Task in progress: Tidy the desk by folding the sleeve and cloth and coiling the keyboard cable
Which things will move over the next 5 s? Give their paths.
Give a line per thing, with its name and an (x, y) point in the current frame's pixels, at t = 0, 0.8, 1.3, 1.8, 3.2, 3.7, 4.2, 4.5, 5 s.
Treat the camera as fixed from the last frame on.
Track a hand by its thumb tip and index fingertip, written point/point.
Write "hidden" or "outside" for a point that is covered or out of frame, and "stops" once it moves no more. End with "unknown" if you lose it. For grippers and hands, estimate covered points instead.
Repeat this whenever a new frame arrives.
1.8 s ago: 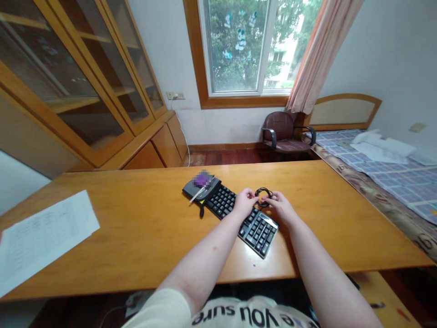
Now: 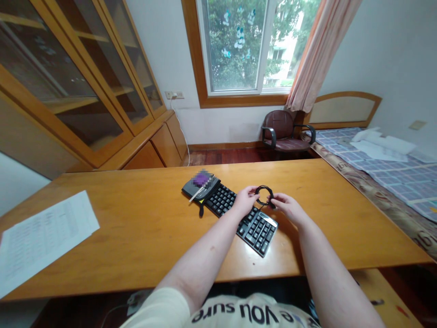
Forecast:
coiled black keyboard cable: (264, 195) (264, 195) (265, 192) (265, 191) (266, 193) (270, 196) (273, 200) stops

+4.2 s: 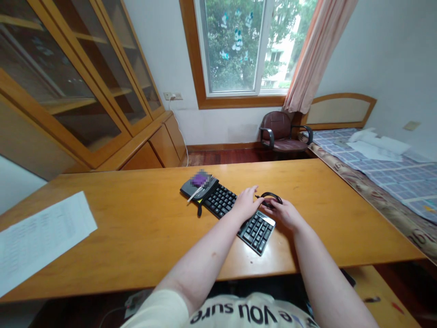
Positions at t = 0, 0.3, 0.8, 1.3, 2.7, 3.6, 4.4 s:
left hand: (263, 199)/(261, 189) (264, 202)/(259, 191) (259, 201)/(264, 190) (258, 194)/(257, 192) (264, 196)/(261, 190) (264, 200)/(268, 194) (264, 202)/(265, 202)
right hand: (270, 201)/(265, 199) (267, 202)/(264, 197) (265, 200)/(263, 198) (271, 196)/(266, 198) (268, 193)/(265, 195) (271, 192)/(268, 197) (266, 194)/(265, 199)

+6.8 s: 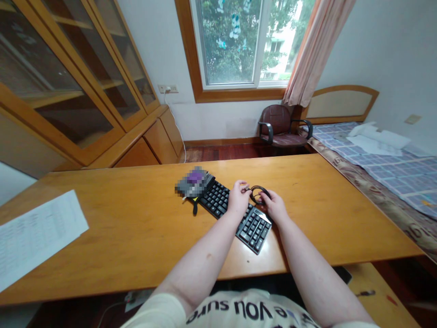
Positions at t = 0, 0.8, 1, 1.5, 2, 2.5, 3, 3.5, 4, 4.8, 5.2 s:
left hand: (251, 192)/(247, 184) (253, 194)/(249, 183) (251, 194)/(252, 182) (260, 198)/(265, 190) (253, 194)/(254, 185) (252, 186)/(253, 187) (255, 188)/(255, 190) (265, 199)/(266, 192) (258, 192)/(259, 192) (259, 203)/(262, 197) (256, 203)/(258, 201)
right hand: (260, 194)/(259, 194) (261, 193)/(259, 194) (260, 194)/(258, 191) (265, 192)/(262, 191) (258, 198)/(257, 197) (261, 194)/(260, 196) (264, 194)/(263, 192) (262, 197)/(262, 194) (264, 195)/(260, 196) (268, 190)/(267, 199) (269, 187)/(267, 196)

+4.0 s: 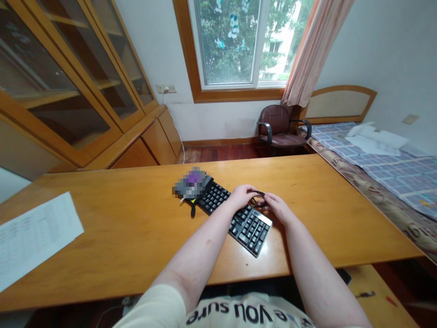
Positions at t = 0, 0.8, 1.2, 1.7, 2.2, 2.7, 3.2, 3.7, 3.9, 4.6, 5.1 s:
black keyboard with stacked notebook and small items: (223, 207) (223, 207) (223, 207) (223, 207) (223, 207) (223, 207) (223, 207) (223, 207) (223, 207) (226, 202) (231, 202)
coiled black keyboard cable: (259, 200) (262, 200) (263, 200) (264, 200) (263, 197) (264, 199) (266, 199) (265, 204) (268, 205) (265, 206) (324, 168)
left hand: (257, 194)/(258, 193) (258, 204)/(261, 198) (255, 204)/(257, 202) (253, 210)/(262, 206) (263, 205)/(258, 188) (261, 211)/(263, 199) (258, 204)/(255, 196) (241, 246)/(248, 211) (241, 245)/(247, 212) (254, 232)/(252, 204) (199, 183)/(200, 177)
right hand: (264, 196)/(259, 198) (267, 192)/(266, 200) (268, 189)/(266, 197) (267, 190)/(266, 198) (268, 190)/(266, 198) (269, 190)/(267, 197) (269, 191)/(267, 191) (266, 195)/(263, 195) (269, 196)/(266, 198) (273, 205)/(270, 206) (278, 211)/(284, 204)

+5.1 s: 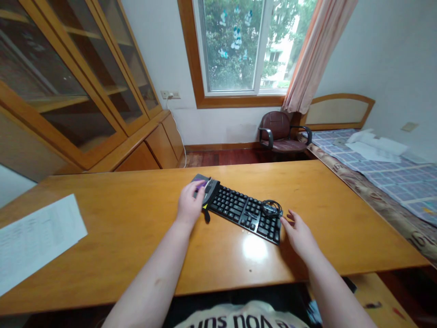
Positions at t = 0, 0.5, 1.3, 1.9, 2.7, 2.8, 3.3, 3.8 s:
black keyboard with stacked notebook and small items: (235, 206) (237, 203) (276, 194) (295, 188) (302, 187) stops
left hand: (203, 187)/(205, 181) (188, 191)/(190, 191) (234, 207)/(231, 198) (255, 203)/(252, 200) (265, 207)/(258, 199) (260, 209)/(254, 199) (205, 207)/(206, 203) (228, 209)/(216, 191)
right hand: (281, 217)/(287, 209) (281, 212)/(287, 204) (317, 198)/(326, 197) (339, 190)/(346, 189) (340, 192)/(353, 195) (339, 194)/(350, 197) (298, 212)/(295, 208) (236, 204)/(246, 188)

